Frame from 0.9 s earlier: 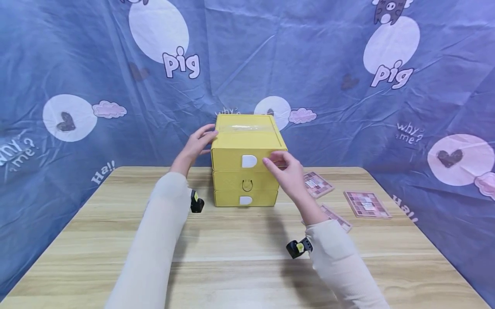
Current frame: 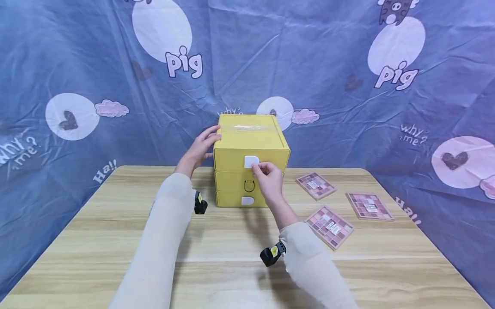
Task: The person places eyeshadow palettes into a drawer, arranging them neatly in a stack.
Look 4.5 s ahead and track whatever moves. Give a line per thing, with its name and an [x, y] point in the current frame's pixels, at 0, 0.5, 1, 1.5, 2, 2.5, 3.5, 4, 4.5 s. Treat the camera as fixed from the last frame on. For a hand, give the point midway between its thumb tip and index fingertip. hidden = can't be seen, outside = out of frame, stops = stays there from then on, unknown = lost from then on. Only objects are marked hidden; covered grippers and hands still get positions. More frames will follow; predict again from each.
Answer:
yellow plastic drawer with white handle: [251, 159] [251, 162] [252, 166] [253, 171] [253, 175] [254, 179] [254, 183] [254, 185] [254, 187]
right hand: [258, 167] [258, 172] [260, 179] [261, 188] [263, 195] [264, 202] [264, 213] [264, 218] [264, 221]

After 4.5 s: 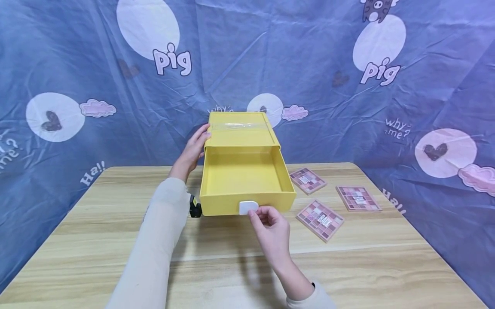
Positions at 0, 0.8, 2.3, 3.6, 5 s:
pink eyeshadow palette: [320, 221] [320, 221] [320, 221] [319, 220] [320, 202]
right hand: [256, 216] [257, 216] [329, 224] [337, 233] [345, 207]

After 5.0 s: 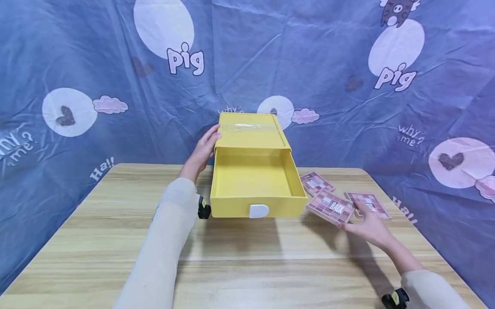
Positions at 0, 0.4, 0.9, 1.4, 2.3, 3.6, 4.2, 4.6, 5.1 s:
pink eyeshadow palette: [331, 209] [333, 185] [336, 159] [319, 149] [268, 156] [239, 178] [238, 182] [238, 185] [238, 187]
right hand: [355, 213] [357, 191] [363, 164] [345, 152] [294, 158] [262, 176] [260, 182] [261, 185] [259, 191]

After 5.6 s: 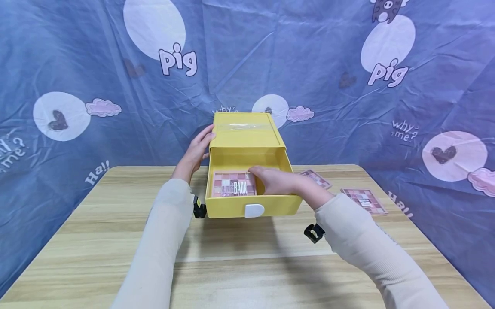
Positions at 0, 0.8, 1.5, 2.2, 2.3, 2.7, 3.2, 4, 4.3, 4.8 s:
pink eyeshadow palette: [316, 179] [316, 179] [316, 179] [316, 179] [316, 179] [316, 179] [307, 176] [306, 178] stops
right hand: [254, 187] [298, 143] [339, 143] [331, 171] [330, 174] [325, 185] [325, 192] [326, 190] [325, 191] [323, 194]

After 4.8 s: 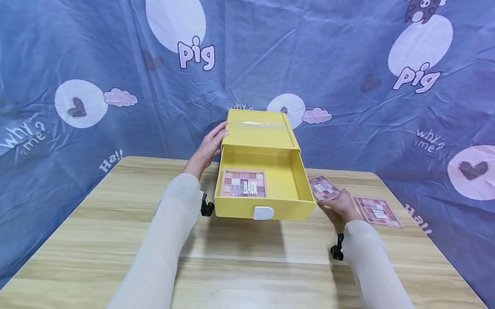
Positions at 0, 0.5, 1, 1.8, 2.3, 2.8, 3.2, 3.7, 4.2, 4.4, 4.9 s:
pink eyeshadow palette: [323, 189] [322, 187] [324, 185] [327, 164] [332, 151] [329, 141] [315, 136] [291, 146] [266, 165] [260, 172] [253, 180]
right hand: [336, 200] [336, 195] [341, 188] [350, 170] [357, 155] [358, 143] [345, 138] [321, 145] [296, 162] [289, 167] [279, 174]

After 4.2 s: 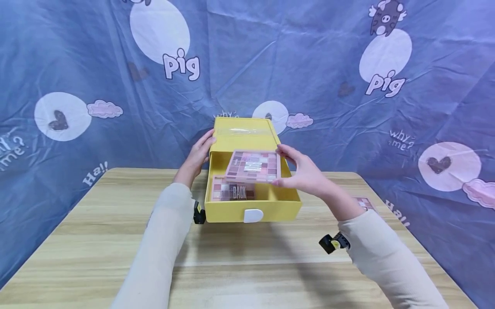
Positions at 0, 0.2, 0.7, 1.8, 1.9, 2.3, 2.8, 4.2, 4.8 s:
pink eyeshadow palette: [253, 167] [247, 174] [241, 183] [233, 187] stops
right hand: [281, 164] [274, 169] [265, 175] [257, 185] [257, 186] [256, 183] [279, 160] [368, 191] [373, 211]

